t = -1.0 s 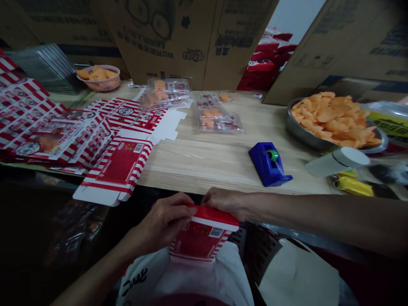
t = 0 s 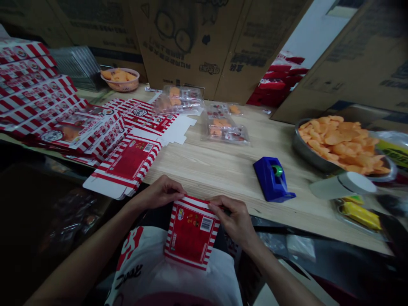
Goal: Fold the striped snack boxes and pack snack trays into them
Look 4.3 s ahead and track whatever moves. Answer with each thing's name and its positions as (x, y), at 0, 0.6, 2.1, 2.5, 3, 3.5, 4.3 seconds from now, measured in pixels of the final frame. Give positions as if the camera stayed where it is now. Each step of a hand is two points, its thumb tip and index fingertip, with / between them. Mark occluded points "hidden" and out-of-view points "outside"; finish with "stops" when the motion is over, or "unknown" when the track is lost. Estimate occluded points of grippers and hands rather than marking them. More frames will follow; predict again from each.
red-and-white striped snack box: (193, 232) (195, 229) (192, 219) (199, 218) (190, 175) (191, 178) (180, 187)
clear plastic snack tray: (227, 132) (227, 132) (227, 132) (227, 132) (225, 125) (229, 129) (238, 165)
left hand: (185, 196)/(186, 201) (193, 199)/(191, 193) (219, 186)/(217, 185) (220, 192)/(219, 192) (169, 169)/(162, 164) (192, 199)/(204, 165) (186, 203)/(190, 171)
right hand: (211, 204)/(207, 208) (267, 197)/(269, 188) (218, 193)/(223, 195) (217, 209)/(206, 202) (236, 132)/(233, 127) (234, 142)/(226, 138) (233, 190)/(222, 191)

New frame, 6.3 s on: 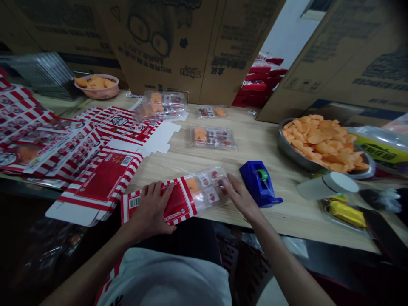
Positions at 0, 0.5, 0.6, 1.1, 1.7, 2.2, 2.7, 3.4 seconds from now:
red-and-white striped snack box: (161, 204) (157, 201) (160, 213) (170, 254) (164, 264) (164, 266) (164, 265) (167, 263)
left hand: (170, 224)/(173, 185) (173, 213)/(160, 175) (176, 219)/(159, 180) (167, 229)/(163, 203) (157, 213)/(155, 201) (162, 221)/(164, 222) (160, 217)/(160, 220) (166, 212)/(164, 220)
right hand: (221, 181)/(219, 176) (198, 207)/(211, 205) (192, 211)/(206, 210) (192, 216)/(191, 206) (187, 216)/(187, 209) (185, 222)/(186, 223) (180, 216)/(187, 220) (186, 215)/(191, 222)

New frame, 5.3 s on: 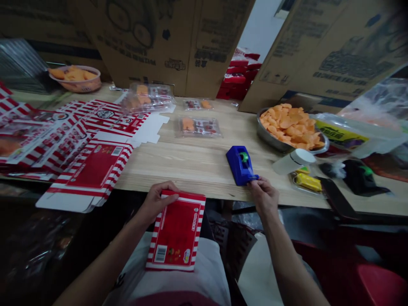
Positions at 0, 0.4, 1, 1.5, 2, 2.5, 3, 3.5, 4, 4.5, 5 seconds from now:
red-and-white striped snack box: (177, 231) (172, 240) (175, 244) (171, 237) (142, 193) (7, 127) outside stops
red-and-white striped snack box: (91, 169) (91, 169) (91, 169) (91, 169) (91, 169) (91, 169) (102, 171) (111, 179) (153, 190) (165, 205) (167, 218)
left hand: (179, 195)/(177, 195) (178, 199)/(176, 199) (183, 202)/(180, 203) (174, 208)/(174, 195) (106, 165)/(109, 162) (48, 133)/(19, 114) (123, 178)/(92, 154) (116, 177)/(112, 173) (138, 182)/(145, 176) (152, 200)/(160, 194) (154, 185)/(155, 182)
right hand: (251, 181)/(253, 184) (249, 184)/(250, 189) (189, 205)/(194, 200) (183, 215)/(190, 207) (185, 160)/(180, 148) (124, 158)/(126, 159) (101, 144)/(105, 144) (100, 140)/(110, 148) (169, 183)/(163, 168) (184, 174)/(192, 166) (190, 186)/(185, 183)

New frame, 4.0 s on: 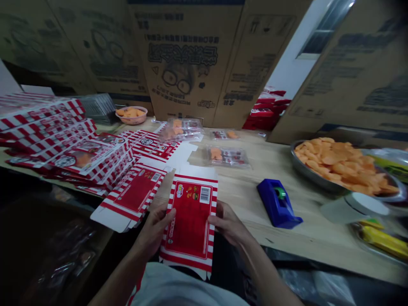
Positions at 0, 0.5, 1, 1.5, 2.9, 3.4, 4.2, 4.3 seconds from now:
red-and-white striped snack box: (190, 221) (199, 239) (200, 256) (196, 258) (193, 261) stops
left hand: (177, 210)/(181, 204) (186, 231)/(192, 226) (188, 215)/(188, 212) (185, 215)/(185, 216) (183, 226)/(186, 222) (180, 221)/(181, 223) (184, 224)/(177, 228) (186, 225)/(178, 229)
right hand: (208, 218)/(199, 199) (219, 208)/(225, 199) (223, 222)/(217, 217) (217, 222)/(213, 222) (205, 232)/(204, 225) (205, 224)/(205, 230) (205, 234)/(204, 236) (207, 235)/(205, 236)

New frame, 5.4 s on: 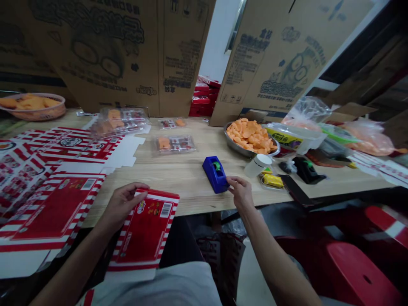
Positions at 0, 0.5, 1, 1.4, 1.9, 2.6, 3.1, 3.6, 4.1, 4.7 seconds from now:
red-and-white striped snack box: (144, 231) (129, 251) (124, 268) (129, 263) (122, 268) (131, 266) (125, 273) (127, 266) (149, 210) (146, 208)
clear plastic snack tray: (174, 144) (174, 144) (174, 144) (174, 144) (174, 144) (174, 144) (174, 144) (174, 144) (174, 144) (178, 152)
left hand: (151, 194)/(148, 190) (155, 199)/(155, 198) (158, 210)/(159, 209) (161, 209)/(162, 208) (148, 209)/(151, 206) (164, 213)/(166, 212) (157, 214)/(157, 212) (152, 205)/(149, 204) (130, 214)/(123, 188) (147, 223)/(148, 191)
right hand: (226, 178)/(227, 181) (225, 191)/(227, 195) (166, 221)/(171, 228) (167, 222)/(173, 228) (179, 206)/(184, 212) (161, 225)/(175, 221) (157, 229)/(163, 207) (160, 222)/(156, 210) (156, 194)/(155, 195) unknown

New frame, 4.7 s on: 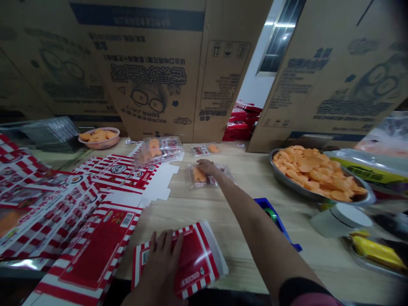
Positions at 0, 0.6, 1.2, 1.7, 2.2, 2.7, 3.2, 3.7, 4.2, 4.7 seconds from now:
red-and-white striped snack box: (178, 259) (163, 255) (164, 260) (165, 264) (165, 263) (166, 276) outside outside outside outside
clear plastic snack tray: (216, 188) (223, 201) (217, 224) (217, 224) hidden hidden hidden hidden hidden hidden
left hand: (179, 284)/(181, 235) (176, 278)/(164, 233) (176, 287)/(167, 235) (178, 286)/(169, 237) (181, 290)/(169, 238) (183, 290)/(161, 240) outside/(168, 267) (158, 292)/(154, 287) (161, 305)/(166, 298) (163, 297)/(163, 303)

